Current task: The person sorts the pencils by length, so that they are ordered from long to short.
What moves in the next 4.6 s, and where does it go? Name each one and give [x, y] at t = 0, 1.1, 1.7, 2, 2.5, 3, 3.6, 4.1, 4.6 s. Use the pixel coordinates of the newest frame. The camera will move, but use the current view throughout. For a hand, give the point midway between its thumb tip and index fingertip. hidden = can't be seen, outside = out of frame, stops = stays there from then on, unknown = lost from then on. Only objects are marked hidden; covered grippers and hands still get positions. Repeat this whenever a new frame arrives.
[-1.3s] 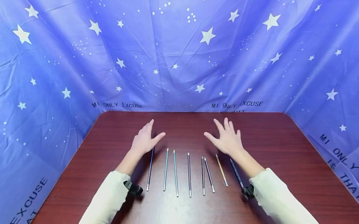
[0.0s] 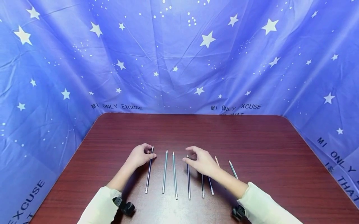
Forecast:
dark blue pencil: [150, 169] [150, 169] [150, 169] [149, 169] [149, 169] [149, 168] [148, 168] [156, 165] [165, 160]
teal pencil: [175, 175] [175, 175] [175, 176] [174, 176] [176, 175] [176, 175] [176, 171] [181, 164] [186, 160]
left hand: [155, 153] [155, 154] [155, 154] [155, 153] [155, 153] [153, 152] [153, 151] [161, 147] [169, 142]
right hand: [187, 155] [173, 163] [174, 166] [173, 167] [175, 166] [176, 166] [176, 165] [181, 157] [187, 153]

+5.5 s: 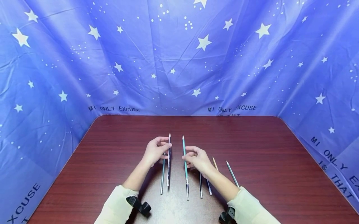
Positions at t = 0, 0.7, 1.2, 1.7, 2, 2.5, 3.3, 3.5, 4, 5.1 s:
dark blue pencil: [169, 160] [168, 157] [166, 148] [165, 143] [163, 141] [160, 138] [154, 138] [152, 139] [150, 143] [150, 146]
left hand: [173, 142] [172, 140] [171, 131] [169, 127] [166, 126] [162, 123] [157, 123] [156, 125] [154, 130] [155, 133]

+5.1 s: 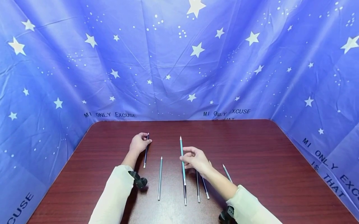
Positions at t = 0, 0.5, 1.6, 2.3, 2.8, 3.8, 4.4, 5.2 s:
teal pencil: [183, 161] [182, 157] [174, 147] [169, 146] [163, 146] [157, 149] [155, 150] [154, 150]
right hand: [184, 154] [182, 151] [175, 141] [170, 140] [165, 140] [158, 143] [156, 144] [155, 144]

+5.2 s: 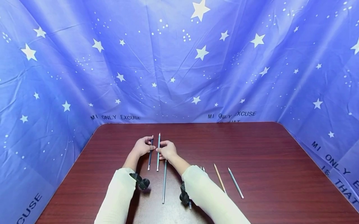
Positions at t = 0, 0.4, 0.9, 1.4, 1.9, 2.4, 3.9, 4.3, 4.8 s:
left hand: [155, 143] [155, 143] [155, 143] [155, 143] [155, 143] [155, 143] [158, 141] [163, 145] [168, 152]
right hand: [159, 147] [158, 147] [157, 148] [158, 149] [157, 149] [157, 147] [176, 143] [181, 147] [184, 157]

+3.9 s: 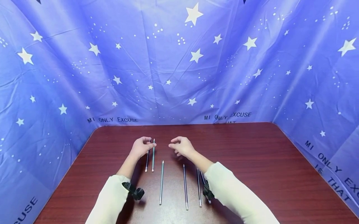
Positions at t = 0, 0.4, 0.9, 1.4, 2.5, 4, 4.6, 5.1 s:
left hand: [155, 142] [159, 146] [164, 153] [167, 163] [167, 168] [166, 167] [167, 167] [168, 165]
right hand: [172, 144] [177, 148] [181, 158] [184, 168] [184, 171] [183, 174] stops

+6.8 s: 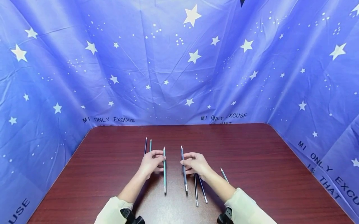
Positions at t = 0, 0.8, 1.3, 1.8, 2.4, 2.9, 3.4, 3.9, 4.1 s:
teal pencil: [165, 170] [164, 164] [164, 161] [162, 157] [161, 154] [159, 153] [159, 154] [161, 154] [162, 155]
left hand: [167, 156] [166, 151] [166, 148] [164, 145] [163, 142] [161, 142] [162, 144] [164, 145] [165, 145]

